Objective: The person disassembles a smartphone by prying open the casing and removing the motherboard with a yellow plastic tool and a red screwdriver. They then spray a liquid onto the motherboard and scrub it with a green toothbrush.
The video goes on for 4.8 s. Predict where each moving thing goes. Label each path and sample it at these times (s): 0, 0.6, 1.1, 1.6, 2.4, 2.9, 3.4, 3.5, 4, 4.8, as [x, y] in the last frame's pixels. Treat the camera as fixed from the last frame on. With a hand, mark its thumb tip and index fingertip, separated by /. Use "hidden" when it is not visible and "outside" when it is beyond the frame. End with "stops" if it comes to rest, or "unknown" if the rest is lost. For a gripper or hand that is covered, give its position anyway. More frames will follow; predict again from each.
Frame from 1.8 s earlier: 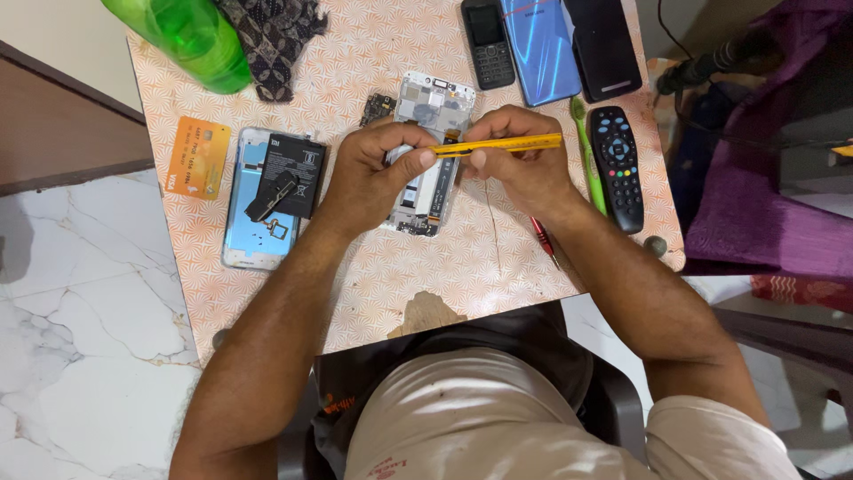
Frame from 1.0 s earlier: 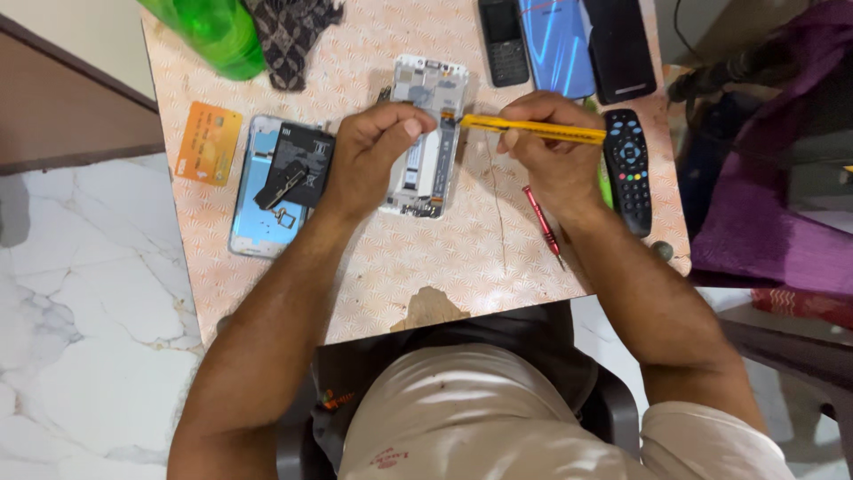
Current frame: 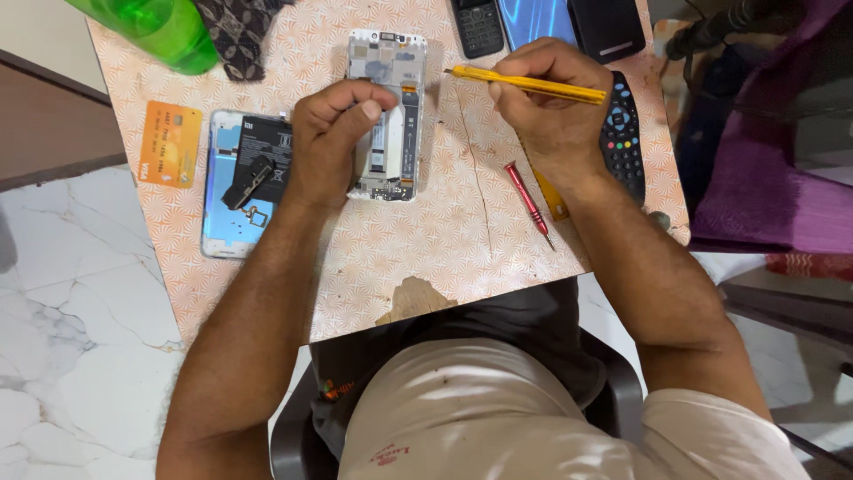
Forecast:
white opened smartphone chassis: [385, 116] [386, 111] [400, 94] [389, 73] [398, 69] stops
yellow utility knife: [526, 84] [528, 102] [524, 107] [520, 97] [496, 117] stops
left hand: [375, 110]/[390, 104] [389, 141]/[396, 91] [398, 128]/[402, 100] [396, 122]/[394, 75] [400, 133]/[407, 96] [401, 135]/[408, 94] [401, 132]/[405, 89] [400, 132]/[405, 91] stops
right hand: [493, 79]/[502, 73] [483, 93]/[496, 87] [486, 108]/[494, 99] [479, 113]/[478, 91] [467, 135]/[460, 112] [463, 135]/[454, 115] [459, 130]/[454, 112] [465, 129]/[458, 109] [459, 133]/[456, 114] [465, 135]/[459, 113]

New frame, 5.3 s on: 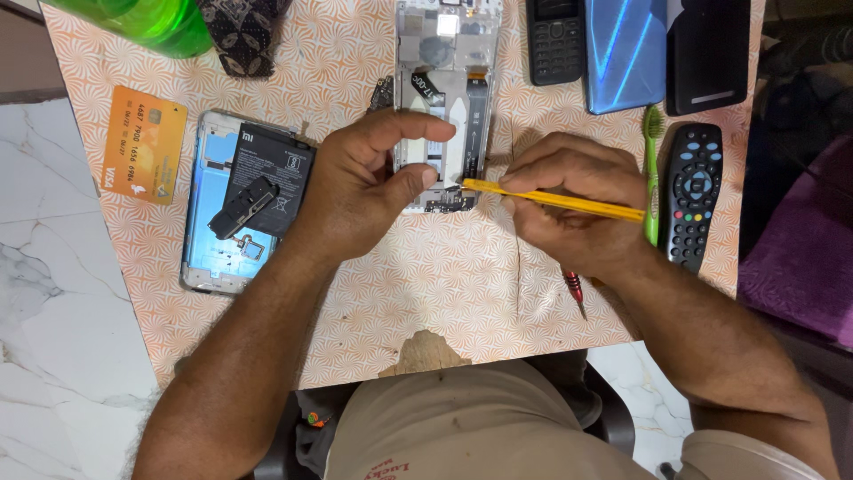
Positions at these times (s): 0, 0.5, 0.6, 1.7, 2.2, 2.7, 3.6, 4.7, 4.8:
white opened smartphone chassis: [444, 101] [443, 101] [443, 101] [433, 108] [441, 106] [437, 110] [442, 95] [430, 78] [425, 74]
yellow utility knife: [552, 199] [548, 204] [548, 205] [534, 235] [622, 141] [560, 217] [584, 194] [605, 169] [595, 175]
left hand: [432, 175]/[450, 136] [431, 174]/[448, 134] [430, 175]/[448, 133] [431, 173]/[444, 127] [432, 181]/[448, 150] [437, 187]/[446, 129] [433, 189]/[450, 136] [435, 175]/[442, 115] [433, 174]/[439, 110]
right hand: [505, 200]/[510, 181] [504, 200]/[503, 187] [503, 201]/[504, 187] [495, 220]/[496, 209] [609, 158]/[596, 154] [514, 219]/[520, 204] [537, 198]/[545, 187] [559, 176]/[568, 159] [547, 177]/[559, 164]

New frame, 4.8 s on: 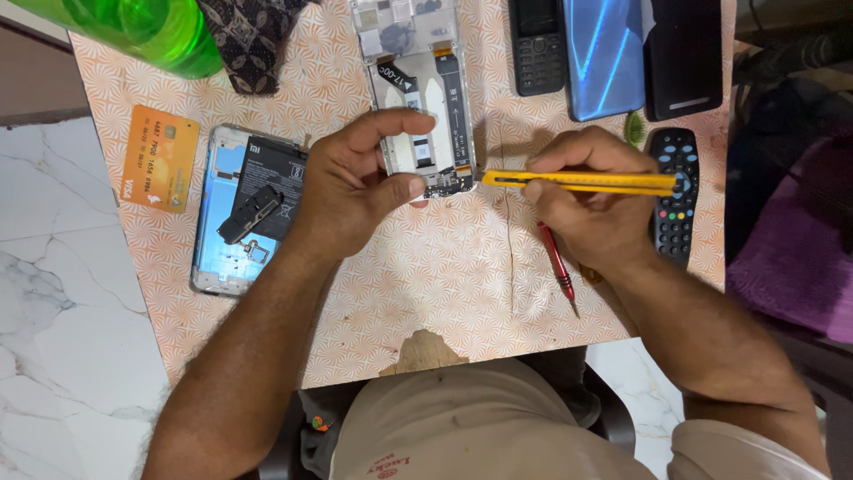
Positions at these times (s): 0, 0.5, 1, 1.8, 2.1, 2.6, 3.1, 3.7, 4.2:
white opened smartphone chassis: [414, 91] [406, 86] [398, 84] [394, 82] [393, 82] [400, 96] [403, 100] stops
yellow utility knife: [577, 181] [566, 195] [551, 206] [562, 174] [561, 189] [523, 235] [515, 241] [512, 241] [507, 243]
left hand: [425, 183]/[429, 124] [425, 177]/[419, 116] [428, 179]/[416, 112] [433, 178]/[416, 108] [432, 173]/[413, 104] [414, 167]/[407, 103] [414, 172]/[412, 107] stops
right hand: [533, 184]/[543, 171] [522, 186]/[535, 173] [517, 175]/[528, 176] [523, 167]/[532, 158] [523, 172]/[531, 164] [483, 216]/[487, 214] [470, 230]/[476, 222] [468, 229]/[475, 224] [462, 232]/[472, 227]

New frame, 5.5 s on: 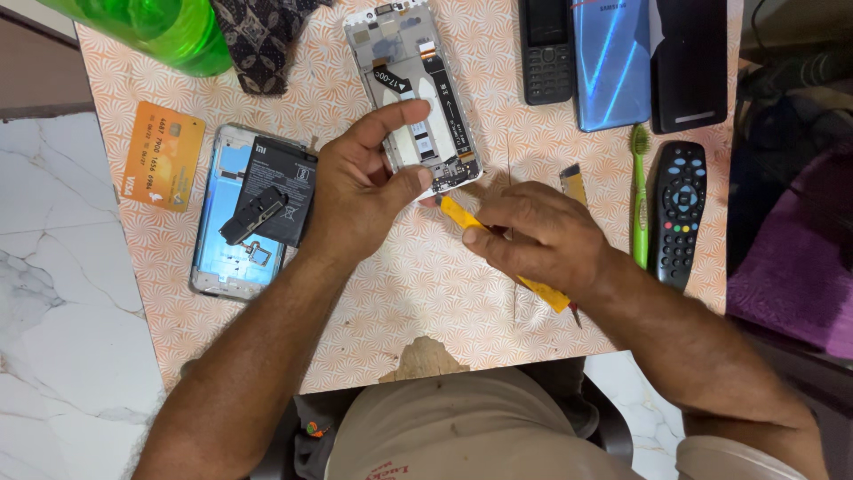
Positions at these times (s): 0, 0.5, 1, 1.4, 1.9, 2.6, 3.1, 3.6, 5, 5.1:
yellow utility knife: [504, 252] [520, 254] [515, 251] [516, 252] [525, 255] [530, 252] [524, 246] [511, 248] stops
right hand: [466, 242]/[474, 235] [474, 245]/[486, 236] [473, 244]/[482, 232] [473, 245]/[481, 234] [478, 237]/[497, 235] [482, 235]/[495, 226] [480, 232]/[494, 229] [483, 236]/[485, 228] stops

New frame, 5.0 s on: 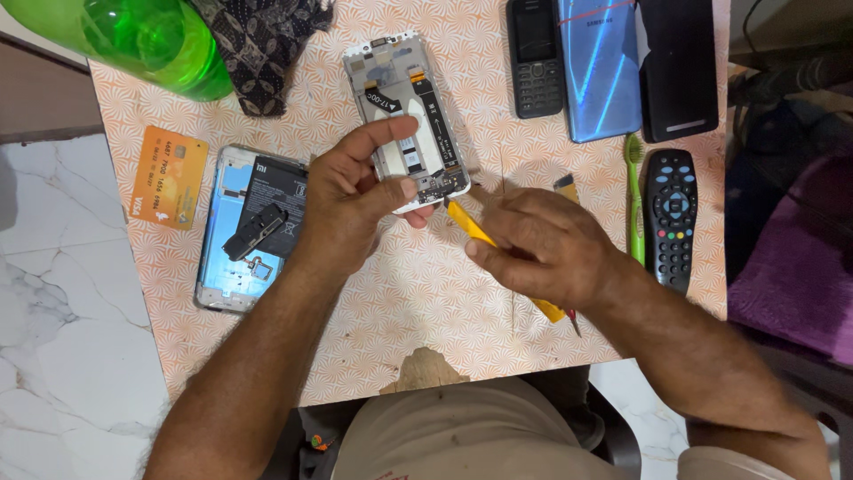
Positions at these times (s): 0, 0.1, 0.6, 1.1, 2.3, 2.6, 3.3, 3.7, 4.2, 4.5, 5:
white opened smartphone chassis: [407, 121] [409, 121] [412, 119] [412, 121] [414, 122] [411, 118] [384, 96] [394, 88] stops
yellow utility knife: [504, 260] [503, 260] [528, 236] [509, 259] [499, 262] [499, 261] [509, 261] [514, 256] [513, 256] [514, 257] [525, 252]
left hand: [414, 185]/[416, 128] [414, 185]/[415, 128] [417, 186]/[419, 126] [417, 183]/[420, 127] [418, 184]/[424, 128] [418, 181]/[421, 126] [411, 195]/[407, 133] [408, 191]/[412, 110] [413, 190]/[417, 121] stops
right hand: [476, 251]/[479, 245] [473, 251]/[479, 244] [488, 234]/[492, 221] [472, 249]/[480, 242] [467, 247]/[474, 243] [467, 245]/[472, 240] [480, 251]/[481, 247] [484, 248]/[483, 241] [483, 253]/[481, 243] [483, 252]/[484, 244] [493, 247]/[497, 240]

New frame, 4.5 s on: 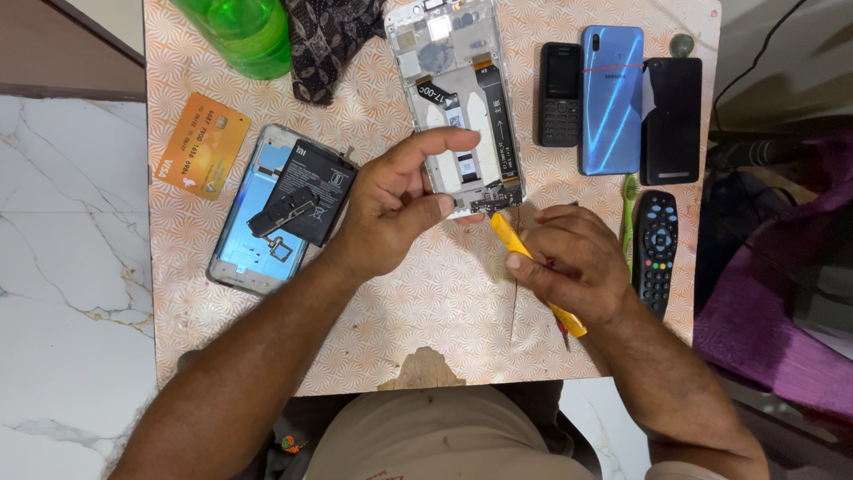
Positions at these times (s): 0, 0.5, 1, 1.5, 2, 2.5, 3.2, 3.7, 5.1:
white opened smartphone chassis: [454, 104] [457, 104] [454, 101] [457, 105] [444, 98] [458, 106] [458, 111] [465, 131] [462, 127]
yellow utility knife: [536, 273] [548, 270] [553, 266] [550, 273] [545, 292] [532, 282] [536, 283] [553, 220] [522, 216]
red precision screwdriver: [561, 331] [561, 331] [561, 331] [561, 331] [561, 331] [561, 331] [561, 331] [561, 331] [581, 212]
left hand: [452, 201]/[471, 138] [458, 203]/[474, 134] [460, 205]/[474, 133] [462, 208]/[476, 137] [447, 190]/[464, 127] [451, 202]/[473, 151] [453, 204]/[475, 149] [441, 210]/[469, 167] [448, 211]/[470, 155]
right hand: [504, 267]/[512, 259] [515, 264]/[525, 255] [521, 261]/[527, 246] [516, 261]/[527, 257] [507, 267]/[533, 280] [496, 270]/[508, 267] [496, 266]/[508, 264] [546, 220]/[533, 198] [558, 220]/[634, 179]

